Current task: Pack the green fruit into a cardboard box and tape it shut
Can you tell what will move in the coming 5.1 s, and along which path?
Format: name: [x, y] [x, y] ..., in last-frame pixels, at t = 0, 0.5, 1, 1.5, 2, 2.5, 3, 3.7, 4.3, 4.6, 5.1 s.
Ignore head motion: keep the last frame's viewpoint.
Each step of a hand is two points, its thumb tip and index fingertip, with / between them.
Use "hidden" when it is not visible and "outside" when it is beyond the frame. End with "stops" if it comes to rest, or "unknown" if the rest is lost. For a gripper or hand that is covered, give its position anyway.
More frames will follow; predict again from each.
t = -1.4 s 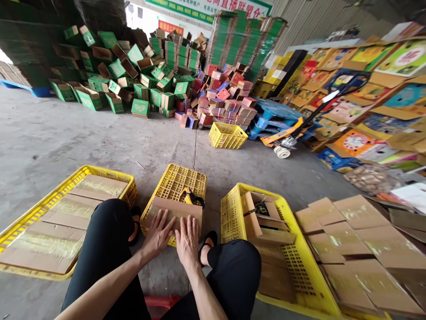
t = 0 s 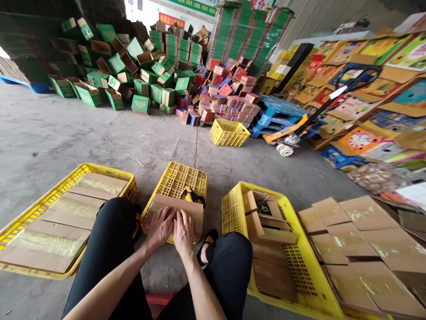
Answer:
left hand: [171, 220]/[177, 210] [166, 214]/[170, 204] [159, 213]/[162, 202] [160, 222]/[160, 207] [169, 231]/[171, 217] [170, 229]/[177, 218] [170, 230]/[177, 219] [169, 229]/[177, 219] [158, 223]/[164, 212] [155, 222]/[158, 210] [164, 227]/[168, 215]
right hand: [177, 220]/[176, 210] [182, 217]/[184, 209] [191, 220]/[196, 212] [188, 229]/[196, 218] [176, 233]/[185, 220] [174, 230]/[175, 218] [174, 227]/[172, 221] [172, 227]/[172, 221] [185, 227]/[184, 222] [193, 230]/[194, 223] [186, 229]/[190, 220]

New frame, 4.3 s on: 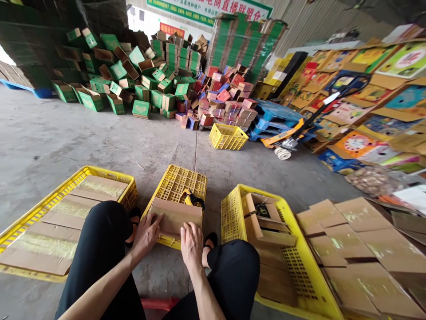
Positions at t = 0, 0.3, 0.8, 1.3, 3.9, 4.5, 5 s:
left hand: [157, 225]/[164, 214] [154, 224]/[158, 211] [163, 229]/[167, 217] [167, 230]/[173, 218] unknown
right hand: [184, 228]/[184, 223] [192, 231]/[193, 224] [185, 230]/[189, 222] [171, 229]/[174, 219] [155, 223]/[162, 203] [166, 229]/[161, 212] [182, 230]/[183, 216]

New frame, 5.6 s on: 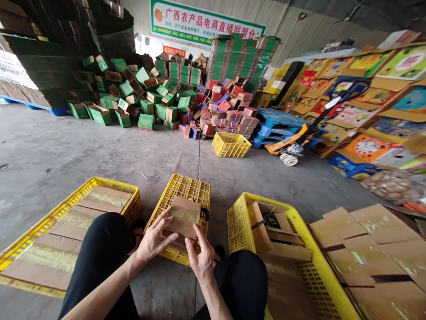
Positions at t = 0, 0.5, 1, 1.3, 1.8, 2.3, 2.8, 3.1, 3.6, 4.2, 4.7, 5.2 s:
left hand: [174, 234]/[173, 219] [178, 229]/[178, 218] [181, 231]/[191, 214] [184, 229]/[192, 211] [187, 226]/[192, 207] [191, 221]/[193, 203] [178, 225]/[179, 205] [177, 225]/[182, 206] [179, 223]/[183, 203] [184, 228]/[179, 204] [182, 227]/[180, 203] [180, 226]/[185, 212]
right hand: [189, 239]/[194, 223] [187, 227]/[192, 210] [192, 225]/[189, 215] [192, 220]/[190, 212] [192, 209]/[189, 207] [192, 208]/[190, 201] [188, 214]/[190, 203] [180, 216]/[184, 203] [185, 212]/[184, 204] [189, 215]/[190, 205] [187, 225]/[198, 207] [190, 225]/[193, 215]

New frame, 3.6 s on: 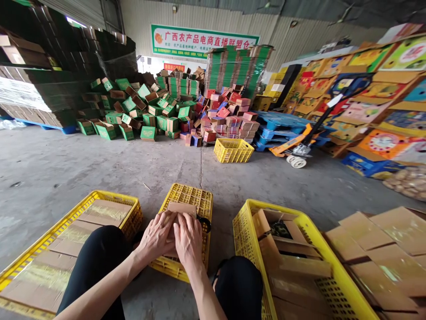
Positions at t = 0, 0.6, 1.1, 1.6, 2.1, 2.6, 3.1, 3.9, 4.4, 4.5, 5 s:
left hand: [174, 235]/[177, 213] [179, 241]/[173, 214] [177, 239]/[174, 214] [174, 239]/[179, 224] [174, 240]/[182, 224] [174, 240]/[182, 226] [180, 239]/[187, 218] [171, 243]/[172, 224] [180, 229]/[180, 214] [180, 231]/[179, 215] [170, 245]/[172, 228]
right hand: [178, 223]/[177, 214] [183, 226]/[185, 215] [182, 237]/[193, 217] [184, 237]/[187, 226] [185, 233]/[183, 226] [183, 225]/[181, 218] [186, 229]/[183, 226] stops

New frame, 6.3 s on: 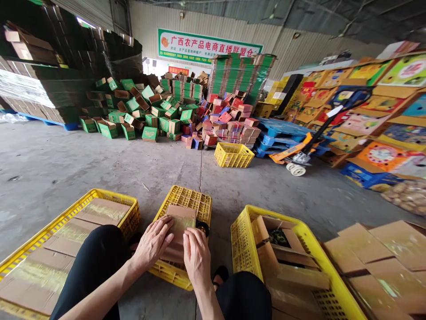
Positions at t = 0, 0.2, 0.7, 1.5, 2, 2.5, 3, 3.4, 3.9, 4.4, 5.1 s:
left hand: [171, 235]/[175, 222] [176, 238]/[181, 225] [187, 230]/[195, 223] [188, 248]/[192, 228] [188, 246]/[196, 229] [188, 250]/[198, 236] [175, 250]/[183, 233] [162, 248]/[168, 229] [189, 255]/[190, 232] [170, 245]/[175, 226] [173, 235]/[171, 224]
right hand: [186, 236]/[181, 233] [188, 236]/[182, 234] [193, 235]/[187, 240] [200, 233]/[191, 228] [199, 239]/[190, 237] [202, 237]/[193, 232] [196, 237]/[188, 229] stops

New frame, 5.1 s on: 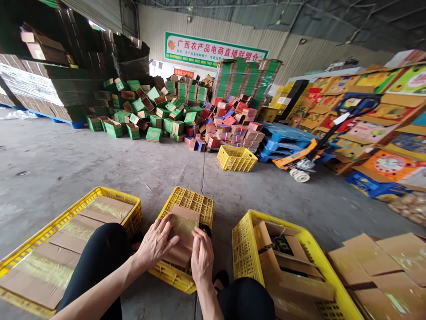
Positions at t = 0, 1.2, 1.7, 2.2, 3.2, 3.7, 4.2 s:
left hand: [176, 237]/[175, 225] [188, 233]/[187, 221] [188, 240]/[190, 222] [188, 238]/[193, 222] [187, 233]/[193, 221] stops
right hand: [198, 239]/[191, 232] [196, 239]/[190, 233] [197, 237]/[192, 229] [199, 230]/[195, 219] [204, 250]/[192, 241] [207, 238]/[195, 231] [204, 235]/[195, 226]

